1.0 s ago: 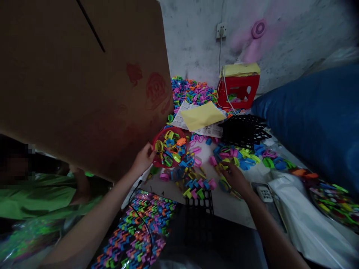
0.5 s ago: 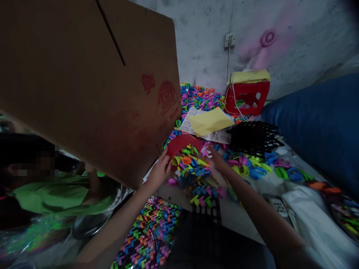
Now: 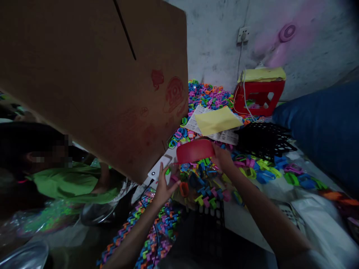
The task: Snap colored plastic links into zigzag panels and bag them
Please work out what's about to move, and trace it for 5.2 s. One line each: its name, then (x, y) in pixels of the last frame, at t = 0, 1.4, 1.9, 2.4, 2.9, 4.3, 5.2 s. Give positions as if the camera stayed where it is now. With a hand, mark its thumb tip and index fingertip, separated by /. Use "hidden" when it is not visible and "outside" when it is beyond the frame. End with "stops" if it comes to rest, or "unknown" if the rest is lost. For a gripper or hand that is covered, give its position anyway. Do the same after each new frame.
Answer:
red plastic bowl: (195, 152) (80, 219) (98, 190) (110, 171) hidden (122, 175) (122, 175)
black perforated holder panel: (209, 213) (209, 213) (209, 213) (209, 213) (209, 213) (209, 213) (212, 226)
yellow plastic link: hidden hidden hidden hidden hidden (212, 248) (219, 202)
left hand: (178, 181)/(170, 168) (75, 234)/(70, 231) unknown
right hand: (214, 155)/(211, 145) (178, 263)/(165, 231) unknown

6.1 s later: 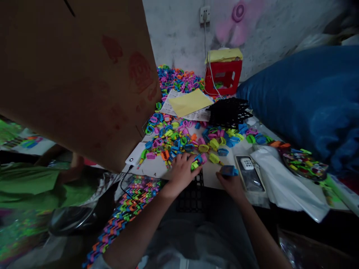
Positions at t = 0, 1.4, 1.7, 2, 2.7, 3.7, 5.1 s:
black perforated holder panel: (190, 188) (191, 185) (191, 185) (191, 185) (191, 185) (192, 181) (192, 184)
orange plastic link: (165, 155) (165, 155) (165, 155) (164, 158) (167, 179) (185, 164) (186, 168)
pink plastic link: hidden hidden hidden hidden (200, 188) (202, 171) (192, 162)
left hand: (200, 167)/(198, 156) (173, 178)/(171, 169) (167, 170)/(163, 169) (170, 165)/(168, 167) (181, 182)/(181, 181) (185, 170)/(187, 169) (193, 171)/(189, 157)
right hand: (215, 172)/(217, 172) (210, 151)/(210, 152) (205, 152)/(207, 152) (218, 148)/(218, 152) (187, 187)/(189, 184) (191, 171)/(190, 169) (191, 173)/(187, 171)

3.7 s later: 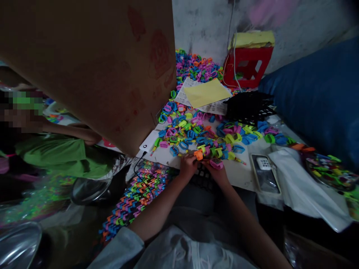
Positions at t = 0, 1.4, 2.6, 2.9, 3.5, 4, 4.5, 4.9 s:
pink plastic link: (217, 164) (206, 154) hidden hidden hidden (207, 160) (207, 160) hidden
blue plastic link: (174, 151) (174, 151) (174, 151) (174, 151) (174, 151) (174, 151) (183, 179) (225, 164)
left hand: (198, 161)/(199, 160) (209, 163)/(205, 148) (200, 164)/(201, 162) (202, 163)/(202, 161) (202, 161)/(203, 162) (177, 155)/(172, 145) (181, 184)/(183, 168) (206, 164)/(212, 155)
right hand: (204, 162)/(204, 160) (203, 165)/(199, 162) (202, 159)/(197, 158) (203, 161)/(198, 157) (204, 159)/(199, 155) (209, 181)/(203, 180) (194, 190)/(191, 180) (213, 166)/(212, 165)

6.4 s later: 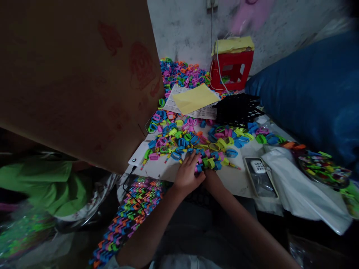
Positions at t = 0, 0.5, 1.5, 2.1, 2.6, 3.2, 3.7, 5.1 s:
yellow plastic link: hidden hidden (222, 172) (209, 173) (209, 168) (205, 171) (206, 173) hidden
blue plastic link: (231, 153) (231, 153) (231, 153) (231, 153) (231, 153) (220, 168) (232, 176) (210, 170)
left hand: (201, 173)/(200, 154) (206, 178)/(201, 156) (209, 178)/(212, 175) (213, 176)/(210, 158) (212, 172)/(209, 160) (208, 177)/(207, 166) (211, 179)/(207, 165) (213, 174)/(207, 165)
right hand: (200, 175)/(194, 173) (201, 177)/(198, 171) (211, 175)/(209, 173) (209, 180)/(204, 180) (211, 178)/(208, 179) (230, 164)/(222, 157) (220, 176)/(220, 176) (212, 181)/(209, 183)

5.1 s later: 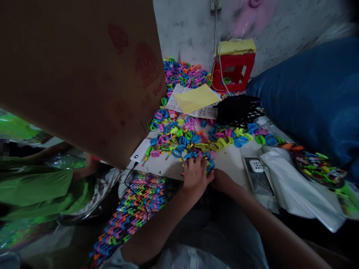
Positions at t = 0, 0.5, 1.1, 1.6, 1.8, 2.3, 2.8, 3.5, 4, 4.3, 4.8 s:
black perforated holder panel: (203, 187) (207, 182) (215, 176) (215, 176) (215, 176) (210, 176) (209, 177) (211, 177) (210, 176) (210, 177) (213, 174)
yellow plastic link: hidden hidden (165, 156) (173, 170) (194, 164) (192, 170) (201, 170) (203, 169) (204, 168) (203, 170) hidden
blue plastic link: hidden hidden hidden (211, 181) (235, 187) (224, 182) (220, 179) (222, 179) (219, 177) (217, 175) hidden
left hand: (212, 170)/(206, 162) (192, 162)/(192, 155) (168, 165)/(169, 168) (187, 176)/(185, 172) (206, 174)/(204, 172) (201, 177)/(203, 174) (198, 176)/(203, 174) (200, 174)/(203, 172) (200, 172)/(203, 169) (208, 183)/(199, 165) (215, 171)/(212, 157)
right hand: (210, 178)/(207, 180) (216, 174)/(216, 175) (196, 180)/(195, 178) (202, 185)/(201, 186) (217, 185)/(218, 185) (208, 179)/(208, 177) (207, 177)/(206, 175) (208, 178)/(207, 176) (208, 176)/(207, 175) (208, 176)/(208, 176) (207, 176)/(202, 170)

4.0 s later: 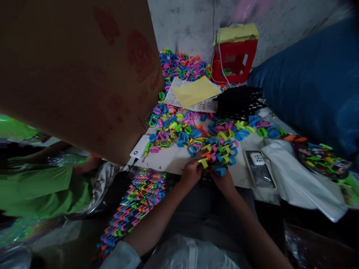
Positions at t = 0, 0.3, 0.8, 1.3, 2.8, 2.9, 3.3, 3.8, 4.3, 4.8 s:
blue plastic link: (219, 171) (217, 170) hidden hidden (213, 164) (213, 164) (213, 164) hidden hidden hidden
pink plastic link: hidden hidden hidden hidden hidden hidden hidden (161, 152) (154, 158) (185, 165)
green plastic link: hidden hidden hidden hidden hidden hidden hidden hidden (169, 140) (247, 173)
left hand: (200, 167)/(203, 164) (208, 177)/(199, 160) (215, 166)/(212, 152) (214, 162)/(212, 149) (177, 147)/(178, 140) (177, 151)/(177, 147) (180, 146)/(177, 147) (160, 153)/(161, 155) (163, 164)/(162, 163) (193, 177)/(194, 172)
right hand: (208, 170)/(207, 170) (208, 171)/(208, 170) (208, 171)/(202, 165) (208, 170)/(203, 164) (218, 187)/(213, 186) (217, 188)/(212, 186) (202, 190)/(196, 189) (177, 155)/(174, 150) (167, 148)/(170, 147) (231, 175)/(232, 176)

